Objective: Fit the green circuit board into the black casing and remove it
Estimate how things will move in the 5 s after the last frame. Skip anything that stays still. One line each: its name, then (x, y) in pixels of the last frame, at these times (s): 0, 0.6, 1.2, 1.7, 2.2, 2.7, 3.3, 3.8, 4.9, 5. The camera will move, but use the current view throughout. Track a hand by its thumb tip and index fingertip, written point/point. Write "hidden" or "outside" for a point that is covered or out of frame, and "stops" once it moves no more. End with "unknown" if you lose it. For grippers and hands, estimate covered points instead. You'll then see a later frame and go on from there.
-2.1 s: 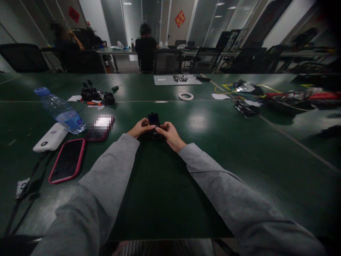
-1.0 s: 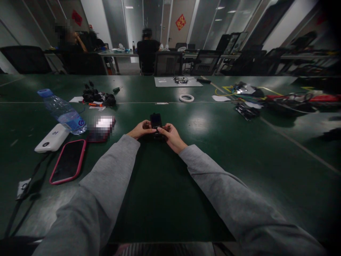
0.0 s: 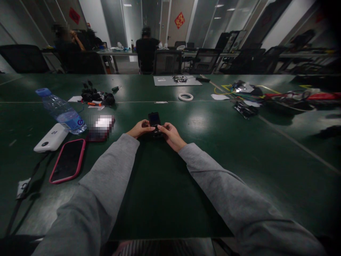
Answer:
black plastic casing: (155, 124) (154, 124) (154, 124) (162, 121) (153, 126) stops
left hand: (154, 128)/(150, 124) (154, 125)/(151, 123) (153, 125)/(150, 123) (154, 124)/(154, 121) (147, 116)/(159, 120) (146, 115)/(159, 121) (158, 121)/(158, 122) stops
right hand: (160, 127)/(165, 127) (159, 127)/(164, 126) (159, 127)/(165, 126) (161, 127)/(168, 124) (150, 137)/(152, 129) (162, 125)/(165, 123) (162, 124)/(163, 125) (162, 125)/(163, 125) (158, 130)/(158, 122) (158, 130)/(158, 122)

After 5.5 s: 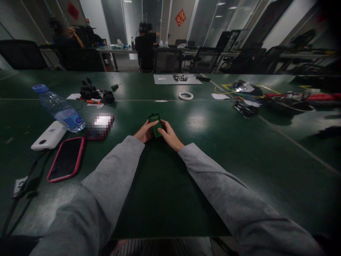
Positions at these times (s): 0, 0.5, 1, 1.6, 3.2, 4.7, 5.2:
black plastic casing: (156, 125) (155, 125) (162, 122) (153, 126) (163, 121) (210, 116) (230, 123)
green circuit board with small screen: (156, 127) (155, 126) hidden hidden (146, 125) stops
left hand: (159, 121)/(159, 118) (159, 121)/(159, 118) (151, 115)/(162, 117) (144, 115)/(159, 118) (136, 115)/(152, 114) stops
right hand: (158, 128)/(158, 120) (157, 129)/(158, 120) (162, 128)/(166, 116) (150, 135)/(156, 119) (166, 121)/(167, 115) (208, 125)/(219, 113) unknown

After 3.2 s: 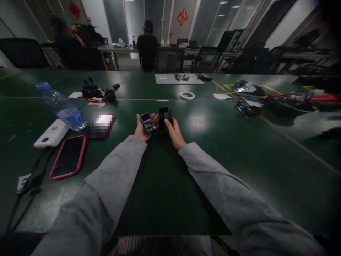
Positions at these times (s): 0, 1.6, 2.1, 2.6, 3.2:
black plastic casing: (165, 120) (212, 116) (232, 123) (279, 140) (279, 140)
right hand: (168, 120)/(169, 114) (210, 125)/(221, 113) unknown

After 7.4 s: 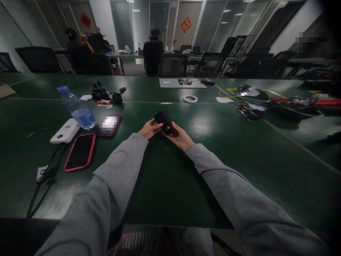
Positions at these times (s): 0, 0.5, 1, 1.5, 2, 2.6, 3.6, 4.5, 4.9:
right hand: (172, 122)/(170, 124) (172, 122)/(168, 121) (168, 129)/(167, 121) stops

